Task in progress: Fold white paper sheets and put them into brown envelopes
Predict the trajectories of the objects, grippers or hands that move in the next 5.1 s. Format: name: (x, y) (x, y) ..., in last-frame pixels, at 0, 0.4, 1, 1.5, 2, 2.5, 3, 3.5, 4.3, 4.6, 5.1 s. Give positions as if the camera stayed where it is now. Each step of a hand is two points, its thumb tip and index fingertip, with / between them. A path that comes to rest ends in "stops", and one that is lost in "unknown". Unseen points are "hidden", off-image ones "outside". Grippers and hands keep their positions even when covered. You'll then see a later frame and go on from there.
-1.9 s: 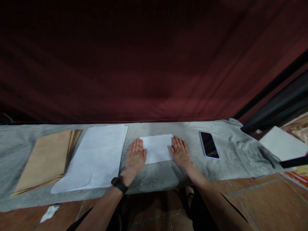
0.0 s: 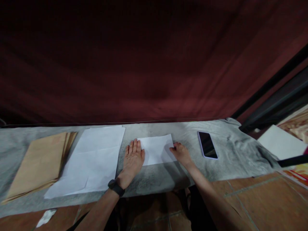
folded white paper sheet: (155, 150) (158, 151) (150, 147) (150, 152) (150, 149) (150, 146) stops
left hand: (142, 151)/(139, 141) (144, 144)/(143, 137) (140, 155)/(141, 154) (131, 159)/(137, 151) (140, 159)/(142, 159) (139, 149)/(138, 154) (139, 147)/(137, 148) (138, 147)/(137, 148) (153, 149)/(148, 140) (148, 149)/(143, 140) (145, 150)/(140, 141)
right hand: (172, 148)/(172, 149) (174, 139)/(173, 142) (171, 155)/(159, 147) (169, 161)/(157, 159) (164, 154)/(164, 158) (163, 147)/(162, 141) (162, 144)/(162, 139) (154, 146)/(153, 139) (154, 149)/(152, 140) (156, 148)/(157, 139) (160, 146)/(159, 138)

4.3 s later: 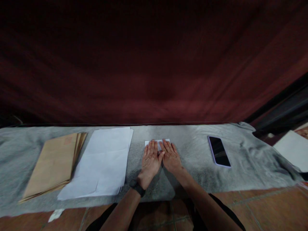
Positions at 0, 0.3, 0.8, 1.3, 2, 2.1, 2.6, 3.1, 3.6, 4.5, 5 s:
folded white paper sheet: (158, 149) (160, 149) (159, 149) (158, 149) (157, 148) (157, 149) (160, 144) (165, 144) (161, 154) (160, 151) (161, 153)
left hand: (162, 153)/(157, 143) (157, 153)/(151, 143) (154, 153)/(148, 144) (152, 153)/(148, 143) (157, 156)/(154, 145) (156, 156)/(154, 145) (162, 156)/(159, 144) (160, 145)/(162, 143) (158, 151)/(158, 149) (166, 158)/(160, 145) (160, 160)/(159, 149)
right hand: (163, 153)/(160, 144) (165, 152)/(165, 142) (169, 150)/(168, 141) (162, 154)/(161, 145) (170, 150)/(170, 142) (171, 150)/(170, 144) (170, 144)/(169, 147) (161, 159)/(157, 152) (172, 148)/(171, 139) (164, 161)/(158, 149) (169, 157)/(169, 147)

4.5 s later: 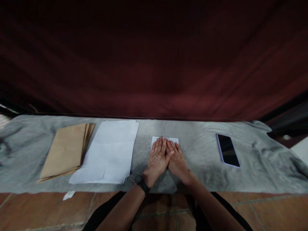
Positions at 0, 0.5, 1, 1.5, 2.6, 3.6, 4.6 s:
left hand: (171, 153)/(165, 140) (165, 155)/(164, 143) (165, 154)/(164, 144) (158, 151)/(158, 140) (163, 159)/(165, 145) (166, 160)/(163, 147) (162, 151)/(159, 140)
right hand: (168, 155)/(163, 144) (174, 152)/(174, 142) (179, 151)/(178, 140) (167, 157)/(166, 146) (164, 158)/(163, 146) (174, 158)/(174, 144) (175, 155)/(175, 144)

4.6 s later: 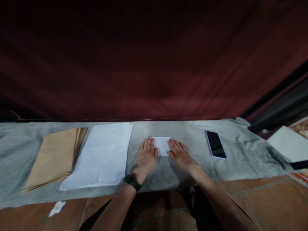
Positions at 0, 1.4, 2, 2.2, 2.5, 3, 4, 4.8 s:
folded white paper sheet: (159, 146) (159, 146) (159, 146) (159, 145) (158, 146) (159, 146) (163, 139) (160, 148)
left hand: (156, 150)/(153, 140) (150, 150)/(149, 140) (155, 157)/(157, 144) (158, 159)/(159, 147) (156, 157)/(153, 146) (153, 157)/(156, 152) (155, 147)/(157, 148) (149, 147)/(146, 144)
right hand: (169, 153)/(169, 142) (167, 147)/(168, 138) (167, 152)/(167, 140) (162, 158)/(160, 146) (167, 155)/(167, 144) (173, 148)/(170, 142) (178, 140)/(176, 137) (170, 145)/(168, 143)

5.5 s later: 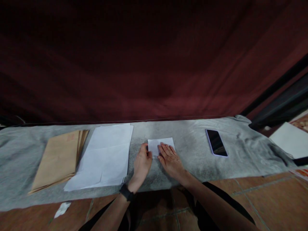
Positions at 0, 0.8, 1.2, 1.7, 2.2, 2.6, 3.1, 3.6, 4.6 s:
folded white paper sheet: (161, 148) (161, 148) (161, 148) (161, 147) (160, 148) (161, 148) (161, 148) (161, 148) (163, 136)
left hand: (149, 152)/(149, 145) (155, 152)/(151, 142) (153, 153)/(151, 142) (160, 155)/(160, 144) (152, 154)/(152, 143) (154, 157)/(155, 145) (161, 163)/(162, 150) (158, 162)/(158, 151) (154, 145)/(149, 139)
right hand: (160, 157)/(158, 147) (170, 151)/(170, 141) (173, 150)/(173, 141) (165, 154)/(164, 144) (171, 152)/(171, 142) (174, 153)/(173, 142) (169, 162)/(167, 150) (173, 160)/(171, 149) (169, 142)/(166, 142)

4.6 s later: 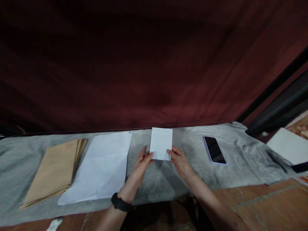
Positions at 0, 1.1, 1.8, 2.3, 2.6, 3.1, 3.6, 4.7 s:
folded white paper sheet: (161, 144) (162, 154) stops
left hand: (152, 153)/(147, 148) (162, 166)/(163, 155) (165, 169)/(167, 160) (162, 168)/(162, 155) (157, 163)/(154, 152) (155, 160)/(153, 150) (159, 169)/(157, 157) (162, 174)/(161, 160)
right hand: (167, 150)/(164, 150) (173, 158)/(171, 157) (175, 160)/(174, 160) (164, 165)/(161, 155) (167, 162)/(166, 151) (169, 159)/(168, 149) (164, 162)/(163, 152) (162, 172)/(161, 159)

